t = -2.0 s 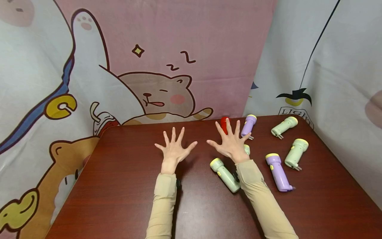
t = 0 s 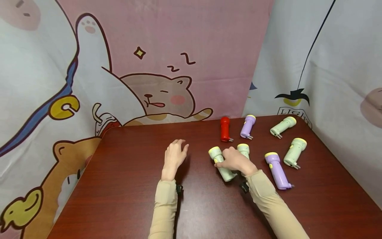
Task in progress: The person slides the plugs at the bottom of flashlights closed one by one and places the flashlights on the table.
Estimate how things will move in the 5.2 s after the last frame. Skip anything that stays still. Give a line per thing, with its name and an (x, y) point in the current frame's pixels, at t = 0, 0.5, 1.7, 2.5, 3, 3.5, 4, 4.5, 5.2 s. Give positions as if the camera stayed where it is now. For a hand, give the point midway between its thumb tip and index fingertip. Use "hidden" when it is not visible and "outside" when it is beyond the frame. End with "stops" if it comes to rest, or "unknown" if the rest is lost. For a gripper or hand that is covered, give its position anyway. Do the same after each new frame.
pale green flashlight: (221, 164) (217, 143) (215, 133) (214, 133) (214, 134) (213, 134) (213, 135) (212, 134) (193, 136)
left hand: (188, 143) (193, 143) (214, 145) (214, 147) (215, 149) (214, 149) (213, 149) (211, 148) (191, 146)
right hand: (223, 166) (219, 144) (216, 134) (215, 135) (215, 136) (214, 136) (214, 136) (212, 135) (193, 136)

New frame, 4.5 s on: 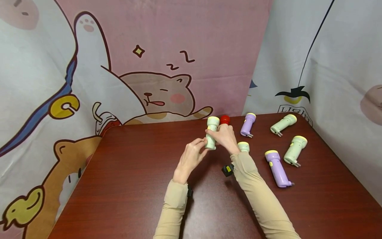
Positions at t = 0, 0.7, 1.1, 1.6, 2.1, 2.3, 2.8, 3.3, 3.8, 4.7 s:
pale green flashlight: (211, 133) (193, 134) (177, 139) (171, 146) stops
left hand: (211, 146) (191, 145) (168, 145) (160, 146) (161, 146) (162, 145) (170, 144) (173, 146) (173, 145) (193, 136)
right hand: (212, 133) (192, 135) (177, 139) (170, 145) (171, 145) (179, 138) (217, 121) (226, 127) (228, 128) (224, 124)

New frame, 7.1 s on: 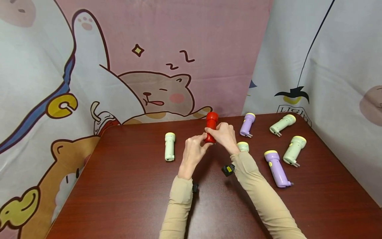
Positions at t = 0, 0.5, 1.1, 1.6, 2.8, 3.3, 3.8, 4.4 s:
red flashlight: (211, 127) (210, 128) (208, 128) (206, 129) (183, 143) stops
left hand: (212, 139) (211, 139) (209, 140) (204, 140) (172, 146) stops
right hand: (213, 132) (212, 132) (211, 133) (208, 134) (183, 146) (181, 148) (187, 143) (232, 137)

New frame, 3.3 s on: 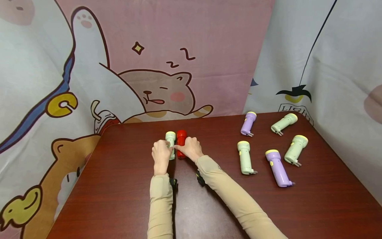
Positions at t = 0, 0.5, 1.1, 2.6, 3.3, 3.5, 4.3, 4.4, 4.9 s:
pale green flashlight: (245, 157) (245, 157) hidden (237, 146) (225, 134) (222, 134) (220, 135) stops
left hand: (173, 145) (173, 145) (173, 145) (173, 145) (206, 139) (214, 142) (221, 145) stops
right hand: (181, 147) (187, 142) (233, 136) (239, 143) (228, 132) (225, 132) (223, 133) stops

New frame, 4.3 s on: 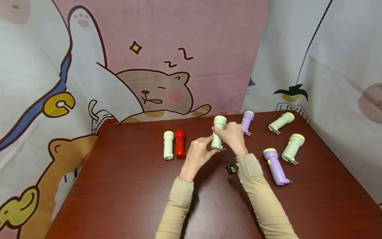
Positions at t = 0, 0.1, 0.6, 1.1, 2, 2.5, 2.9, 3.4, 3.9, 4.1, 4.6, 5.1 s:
pale green flashlight: (218, 133) (218, 133) (217, 133) (217, 134) (216, 134) (214, 135) (213, 138) (205, 139) (193, 141) stops
left hand: (219, 144) (220, 144) (217, 145) (217, 146) (215, 148) (213, 149) (200, 144) (184, 147) stops
right hand: (221, 132) (221, 132) (220, 133) (219, 134) (219, 135) (215, 135) (214, 136) (206, 138) (193, 140) (191, 140) (190, 142) (213, 124)

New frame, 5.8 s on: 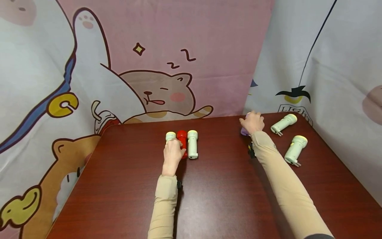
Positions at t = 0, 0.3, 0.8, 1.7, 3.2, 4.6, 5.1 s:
purple flashlight: (245, 129) (247, 124) (247, 123) (247, 123) (230, 125) (219, 129) (219, 130)
left hand: (185, 149) (185, 149) (185, 149) (186, 148) (198, 142) (218, 141) (218, 141)
right hand: (249, 117) (252, 119) (250, 124) (250, 124) (232, 125) (220, 129) (220, 130)

